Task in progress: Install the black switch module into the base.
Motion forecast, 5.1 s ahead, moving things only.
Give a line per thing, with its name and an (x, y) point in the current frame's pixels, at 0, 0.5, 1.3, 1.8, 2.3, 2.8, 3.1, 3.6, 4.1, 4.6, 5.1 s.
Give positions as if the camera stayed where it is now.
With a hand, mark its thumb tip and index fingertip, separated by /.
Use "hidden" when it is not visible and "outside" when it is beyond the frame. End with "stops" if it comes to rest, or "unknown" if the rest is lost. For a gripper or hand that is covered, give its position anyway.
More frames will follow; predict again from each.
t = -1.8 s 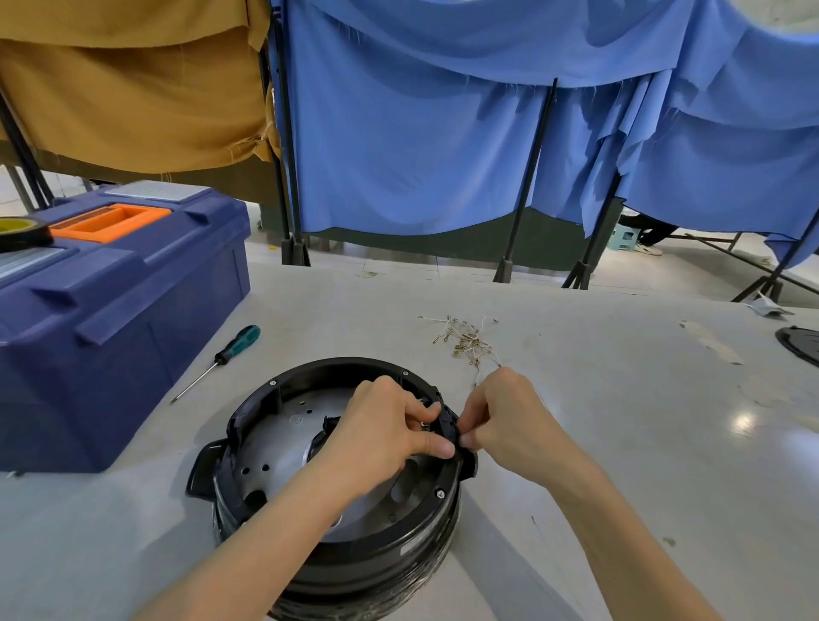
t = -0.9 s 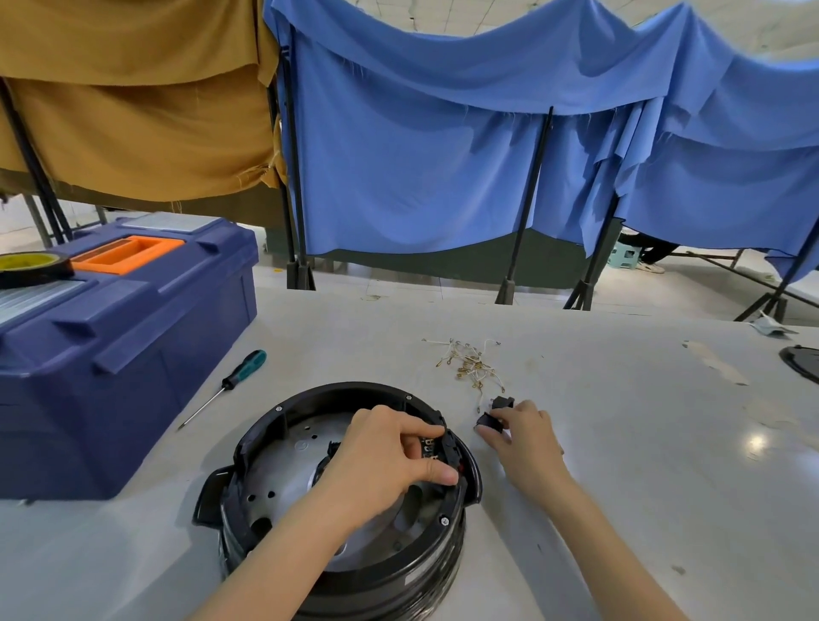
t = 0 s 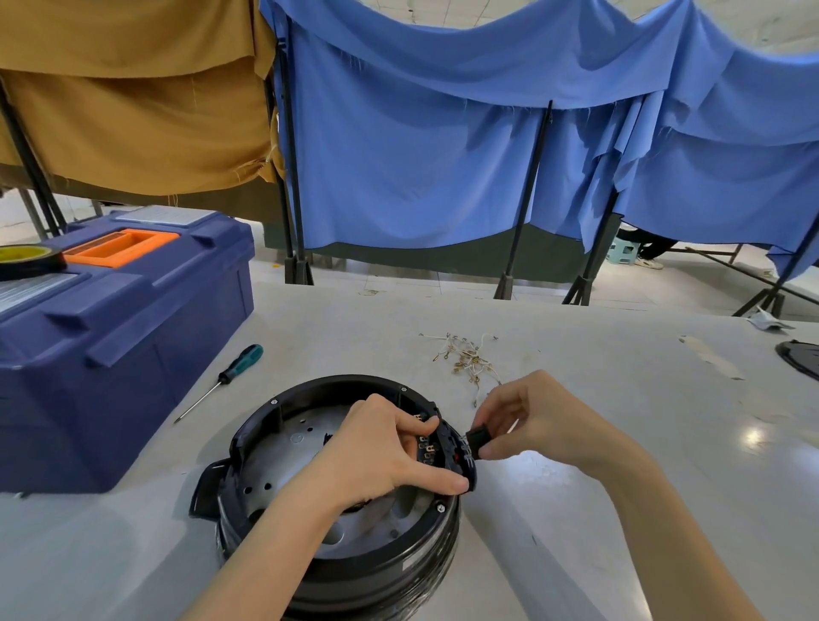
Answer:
round black appliance base: (339, 493) (341, 488) (340, 492) (340, 493) (341, 492) (341, 492) (341, 486) (345, 493) (355, 496) (376, 493) (381, 498)
black switch module: (477, 439) (467, 450) (463, 453) (460, 454) (455, 450) (452, 447) (451, 437) hidden hidden hidden hidden
left hand: (475, 484)/(436, 467) (474, 476)/(454, 415) (471, 476)/(454, 425) (463, 470)/(452, 426) (458, 470)/(449, 437) (458, 469)/(452, 435) (457, 445)/(453, 423) (379, 385)/(394, 347) (329, 378)/(308, 382) (371, 399)/(368, 362) (377, 397)/(383, 352)
right hand: (482, 455)/(478, 436) (469, 468)/(466, 449) (466, 470)/(461, 453) (472, 455)/(473, 447) (460, 455)/(468, 447) (456, 455)/(464, 445) (444, 427)/(466, 451) (443, 464)/(471, 449) (433, 462)/(450, 419) (445, 426)/(469, 404) (442, 424)/(456, 385)

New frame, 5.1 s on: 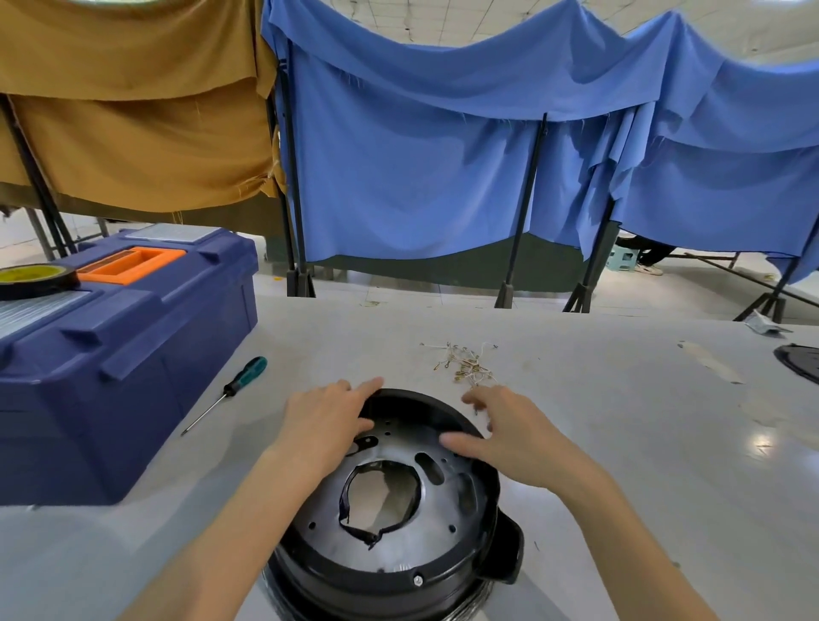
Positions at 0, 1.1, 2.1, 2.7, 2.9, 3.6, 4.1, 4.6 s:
small black socket module: hidden (495, 409) (491, 398) (475, 425) (474, 430) stops
left hand: (379, 406)/(385, 362) (392, 391)/(403, 361) (379, 395)/(387, 358) (456, 392)/(440, 416) (476, 409)/(461, 436) (472, 421)/(466, 438) (469, 412)/(469, 436) (467, 417)/(464, 439)
right hand: (443, 432)/(456, 393) (494, 390)/(481, 388) (497, 416)/(483, 384) (496, 442)/(472, 412) (493, 446)/(466, 413) (466, 407)/(463, 406) (465, 406)/(468, 418) (458, 409)/(466, 419)

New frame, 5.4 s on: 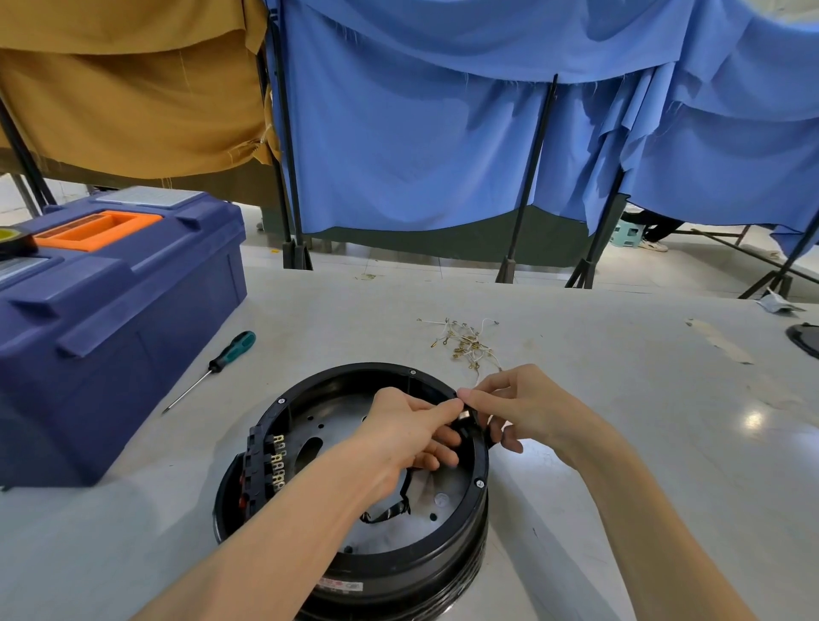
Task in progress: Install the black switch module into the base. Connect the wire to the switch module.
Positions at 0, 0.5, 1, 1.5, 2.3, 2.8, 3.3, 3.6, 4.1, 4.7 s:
round black appliance base: (361, 487) (361, 487) (364, 476) (374, 475) (386, 469) stops
short white wire with brass terminals: hidden hidden hidden hidden hidden (482, 375) (474, 382) (474, 386) (482, 325) (416, 341)
left hand: (462, 403)/(454, 422) (459, 411)/(445, 424) (393, 359)/(395, 357) (341, 369)/(352, 354) (345, 364)/(358, 353) (346, 364)/(359, 353) (345, 363)/(359, 352) (346, 364)/(357, 351) (374, 353)/(371, 334) (386, 334)/(397, 354)
right hand: (454, 392)/(467, 418) (452, 399)/(464, 423) (441, 398)/(449, 364) (449, 413)/(443, 382) (497, 366)/(483, 362) (501, 373)/(501, 392) (514, 384)/(508, 390) (519, 391)/(512, 393) (507, 327)/(508, 339) (433, 352)/(437, 340)

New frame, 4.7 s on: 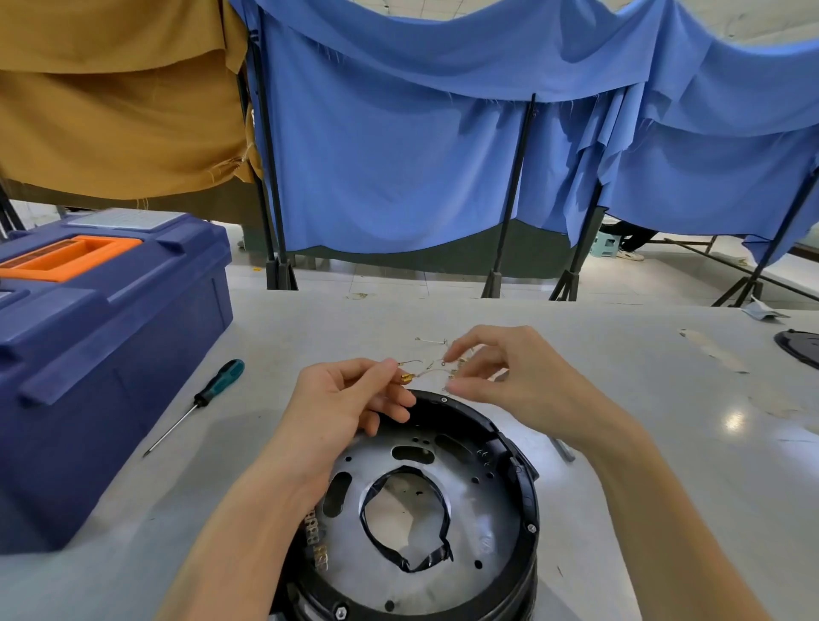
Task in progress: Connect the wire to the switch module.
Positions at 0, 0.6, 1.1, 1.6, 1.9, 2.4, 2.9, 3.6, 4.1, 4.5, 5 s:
round black appliance base: (406, 513) (406, 513) (406, 513) (406, 513) (406, 513) (406, 513) (404, 526) (443, 523) stops
short white wire with brass terminals: (425, 369) (442, 385) (422, 379) (430, 372) (437, 377) (425, 387) (389, 462) (384, 468) (375, 468) stops
left hand: (393, 362)/(406, 384) (431, 397)/(423, 392) (427, 385)/(423, 376) (422, 378)/(430, 386) (428, 381)/(445, 398) (406, 387)/(412, 383) (330, 431)/(294, 447) (355, 431)/(317, 468) stops
right hand: (444, 380)/(447, 366) (432, 367)/(429, 387) (422, 380)/(422, 391) (439, 379)/(437, 387) (451, 387)/(445, 394) (436, 392)/(436, 394) (401, 457)/(394, 454) (382, 458)/(389, 459) (382, 459)/(379, 461) (390, 456)/(382, 458) (387, 455)/(379, 458)

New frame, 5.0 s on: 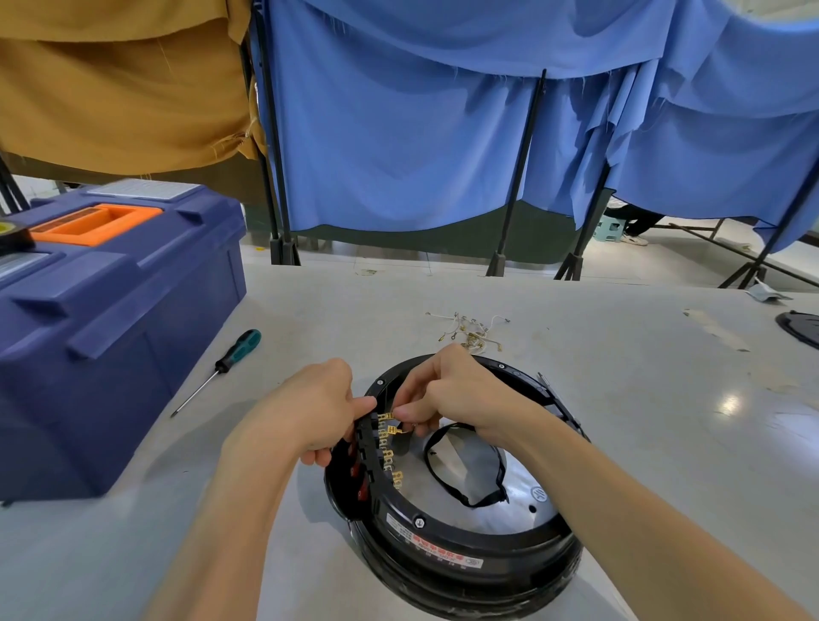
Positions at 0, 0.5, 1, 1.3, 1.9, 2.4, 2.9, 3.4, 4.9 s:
left hand: (370, 398)/(337, 430) (372, 400)/(339, 431) (372, 399)/(340, 429) (372, 399)/(339, 431) (372, 396)/(342, 426) (373, 399)/(341, 423) (374, 415)/(346, 440) (375, 419)/(343, 421) (380, 416)/(347, 448)
right hand: (405, 417)/(399, 418) (406, 417)/(399, 419) (411, 415)/(401, 416) (408, 415)/(400, 418) (402, 408)/(391, 415) (391, 407)/(388, 408) (385, 432)/(389, 426) (388, 433)/(386, 429) (399, 423)/(398, 426)

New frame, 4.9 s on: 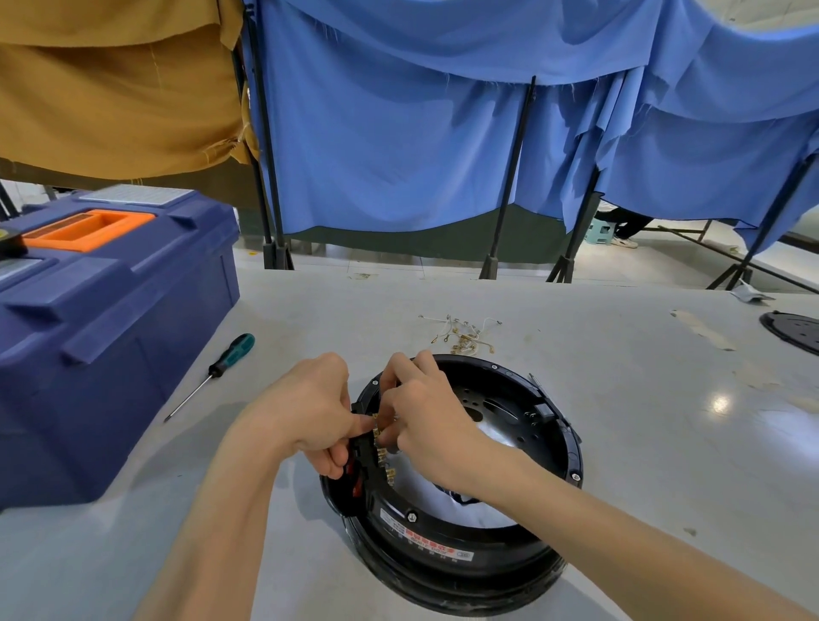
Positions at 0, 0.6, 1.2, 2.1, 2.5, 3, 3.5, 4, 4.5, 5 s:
round black appliance base: (454, 480) (451, 476) (441, 465) (444, 454) stops
short white wire with brass terminals: (379, 429) (395, 412) (395, 405) stops
long branched white wire with brass terminals: hidden hidden (462, 322) (445, 330) (453, 314) (490, 263) (465, 295) (441, 296) (440, 351) (447, 338)
left hand: (373, 417)/(340, 449) (374, 407)/(331, 435) (378, 371)/(378, 359) (378, 367)/(384, 359) (377, 368)/(385, 360) (387, 364)/(381, 348) (409, 323)/(412, 313) (367, 304)/(375, 306) (394, 318)/(401, 319) (422, 330)/(432, 327)
right hand: (392, 424)/(391, 427) (405, 388)/(406, 380) (483, 364)/(464, 358) (472, 333)/(442, 334) (473, 317)/(448, 310) (507, 261)/(481, 253) (481, 287)/(481, 257) (482, 325)/(472, 307) (457, 286)/(448, 301) (435, 356)/(440, 364)

